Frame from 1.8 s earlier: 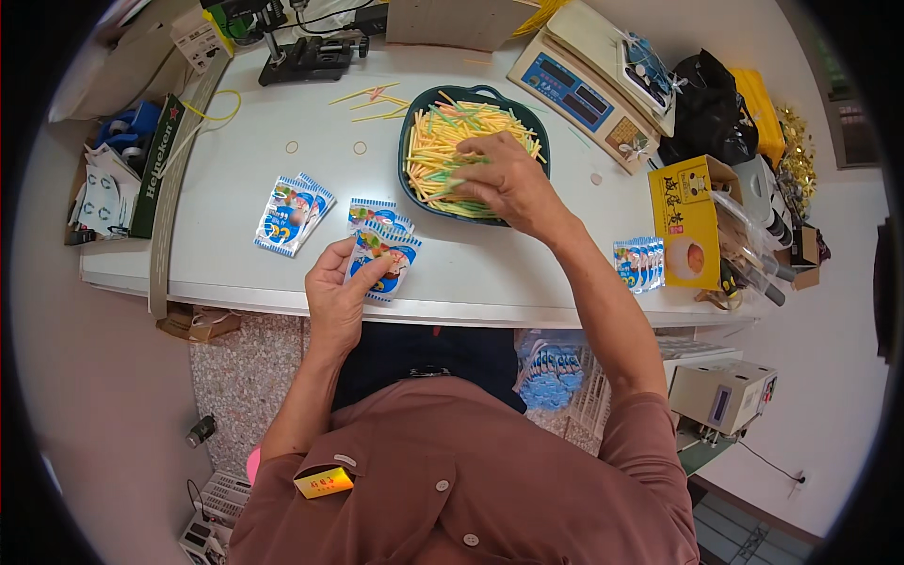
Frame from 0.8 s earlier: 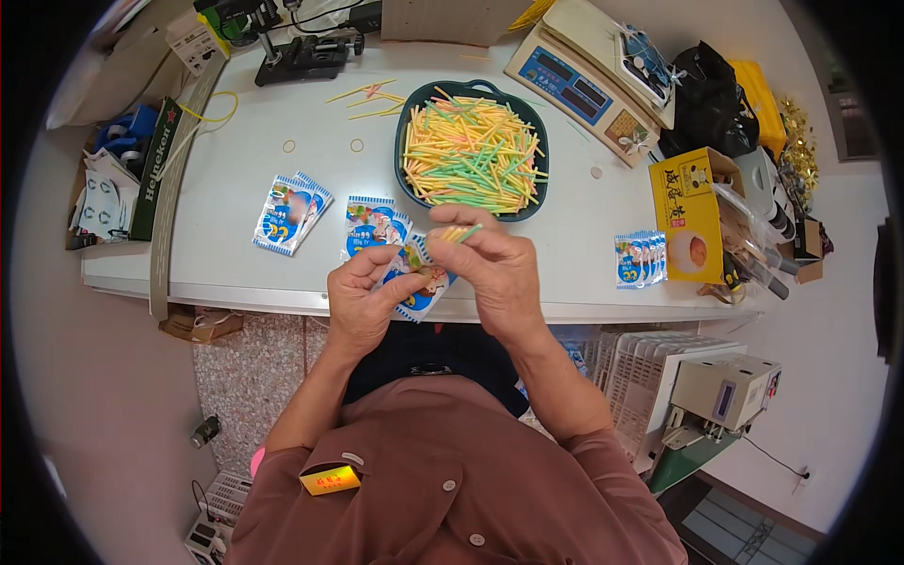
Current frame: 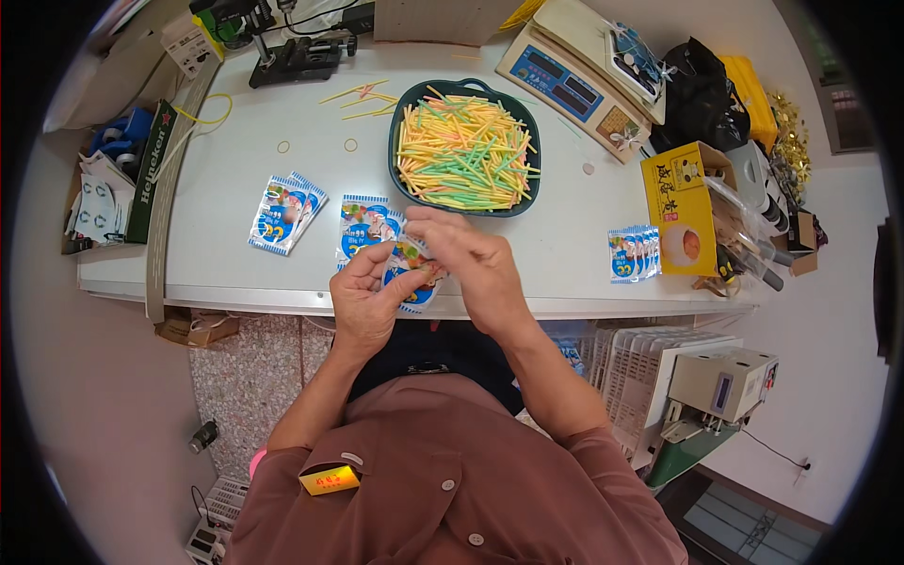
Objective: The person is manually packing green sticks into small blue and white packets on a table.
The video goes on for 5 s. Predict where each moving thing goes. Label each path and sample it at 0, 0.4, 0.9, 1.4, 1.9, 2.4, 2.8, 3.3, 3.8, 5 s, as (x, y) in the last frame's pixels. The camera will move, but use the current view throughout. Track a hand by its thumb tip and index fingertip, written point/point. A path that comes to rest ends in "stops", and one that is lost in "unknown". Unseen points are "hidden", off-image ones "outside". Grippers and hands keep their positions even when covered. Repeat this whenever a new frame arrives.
blue and white packet: (412, 274) (421, 261) (453, 266) (546, 263) (620, 255) stops
blue and white packet: (362, 223) (362, 223) (362, 223) (362, 223) (363, 228) (350, 226) (337, 213) (328, 134) (509, 77) (335, 159)
bunch of green and yellow sticks: hidden hidden hidden hidden hidden hidden (473, 150) (487, 109) (480, 148) (590, 217)
left hand: (421, 276)/(411, 247) (416, 276)/(403, 246) (445, 276)/(446, 254) (380, 253)/(359, 231) (363, 242)/(335, 231) (345, 239)/(336, 236) (332, 227)/(332, 224) (330, 145)/(339, 147) (507, 70)/(510, 80) (336, 161)/(341, 150)
right hand: (439, 239)/(412, 224) (446, 276)/(439, 260) (474, 275)/(472, 263) (550, 269)/(547, 272) (625, 237)/(638, 231) (477, 191)/(471, 161) (471, 176)/(468, 153) (487, 127)/(491, 119) (481, 121)/(455, 128) (583, 204)/(568, 197)

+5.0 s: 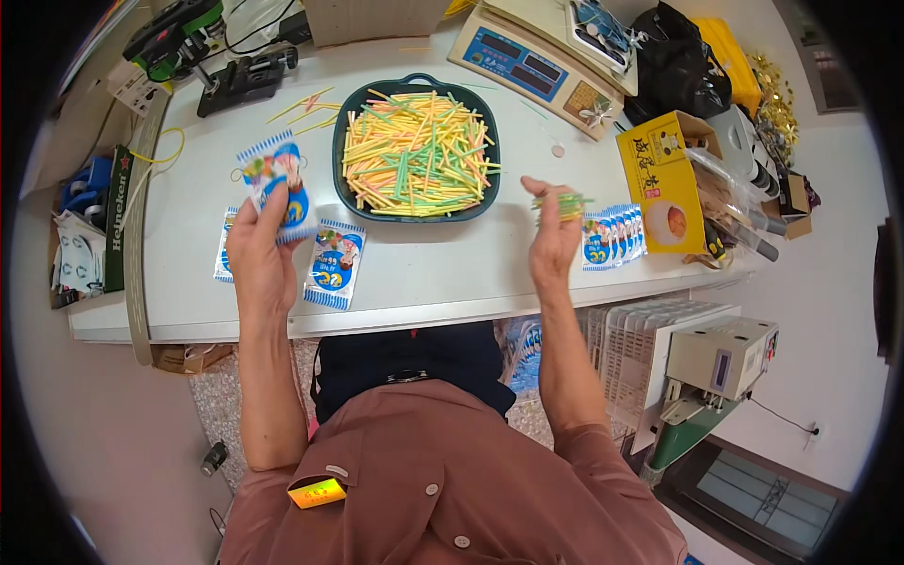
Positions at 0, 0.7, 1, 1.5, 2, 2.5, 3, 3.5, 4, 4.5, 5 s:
blue and white packet: (278, 186) (303, 231) (320, 243) (367, 277) (366, 285) (385, 308) (378, 309) (373, 306) (366, 306) (356, 283) (408, 280)
bunch of green and yellow sticks: (561, 206) (528, 224) (546, 213) (463, 214) (414, 234) (431, 224) (418, 244) (404, 238) (385, 244) (378, 263) (411, 268)
left hand: (279, 189)/(284, 175) (299, 229)/(302, 213) (321, 238)/(323, 226) (368, 272)/(377, 261) (372, 271)/(376, 262) (385, 292)/(396, 289) (382, 288)/(393, 288) (384, 285)/(386, 262) (382, 279)/(381, 251) (372, 283)/(365, 254) (404, 281)/(402, 261)
right hand: (552, 194)/(535, 187) (534, 207)/(525, 204) (568, 197)/(555, 192) (492, 192)/(471, 176) (439, 200)/(414, 195) (459, 196)/(435, 189) (437, 215)/(417, 213) (411, 223)/(396, 216) (399, 222)/(361, 223) (411, 277)/(401, 264) (429, 275)/(424, 257)

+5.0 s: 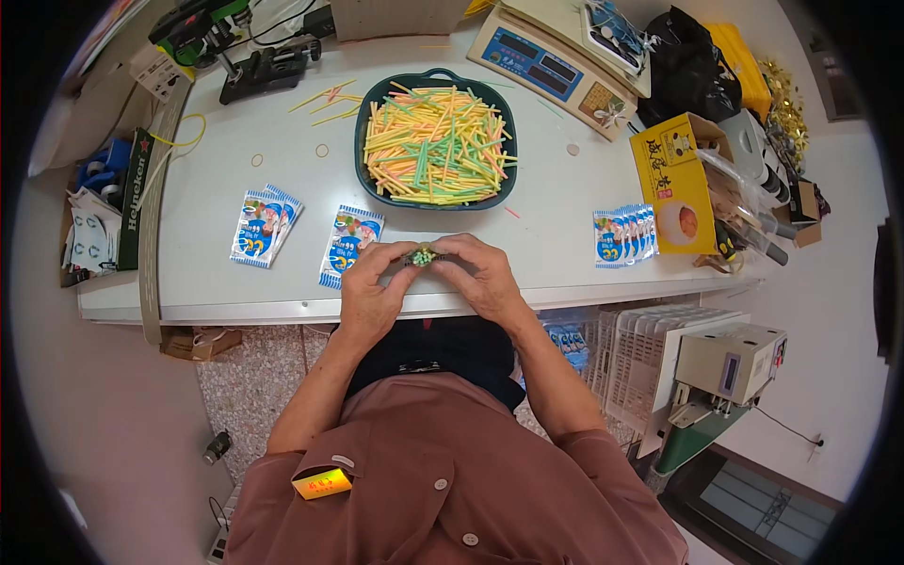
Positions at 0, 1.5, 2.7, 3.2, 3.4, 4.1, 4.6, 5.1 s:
blue and white packet: (421, 258) (592, 233) stops
blue and white packet: (350, 244) (339, 236) (278, 157) (319, 79) (400, 41) (359, 38) (369, 70) (412, 76)
blue and white packet: hidden (357, 252) (313, 155) (362, 88) (448, 70) (393, 55) (407, 177) (407, 177)
bunch of green and yellow sticks: hidden hidden (433, 115) (441, 108) (435, 137) (444, 109) (456, 118) (443, 130)
left hand: (416, 269)/(414, 250) (324, 245)/(318, 243) (276, 176)/(280, 171) (311, 95)/(327, 103) (383, 48)/(397, 62) (349, 48)/(362, 60) (358, 82)/(362, 83) (401, 84)/(404, 100)
right hand: (441, 265)/(436, 246) (479, 170)/(484, 151) (437, 132)/(453, 133) (435, 112)/(432, 130) (419, 120)/(417, 135) (429, 114)/(427, 132) (443, 114)/(443, 141) (439, 116)/(428, 144)

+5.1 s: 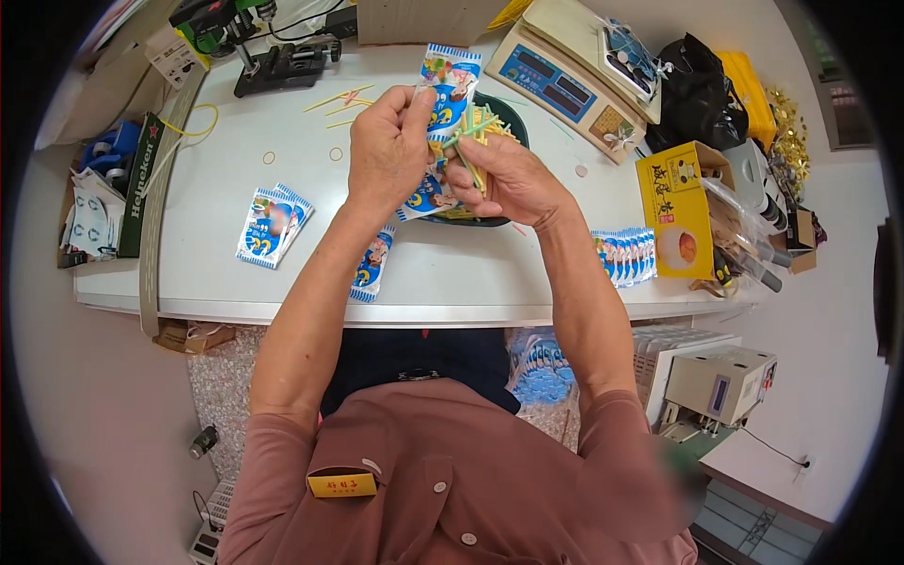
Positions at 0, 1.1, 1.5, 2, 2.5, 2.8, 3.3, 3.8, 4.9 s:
blue and white packet: (446, 90) (310, 155) (329, 211) (331, 222) (391, 273) (417, 295) (432, 303) (431, 303) (406, 277)
bunch of green and yellow sticks: (470, 147) (585, 214) (540, 245) (539, 244) (554, 243) (515, 249) (482, 255) (466, 267) (410, 252)
left hand: (432, 96)/(432, 112) (300, 161)/(322, 162) (312, 220)/(329, 219) (321, 223)/(332, 217) (388, 270)/(394, 266) (411, 291)/(419, 291) (425, 302)/(432, 301) (423, 298)/(430, 295) (408, 281)/(413, 265)
right hand: (468, 132)/(454, 159) (578, 186)/(555, 197) (528, 234)/(525, 233) (531, 234)/(528, 229) (584, 222)/(573, 218) (549, 225)/(534, 217) (520, 227)/(492, 219) (485, 246)/(469, 242) (467, 204)/(475, 173)

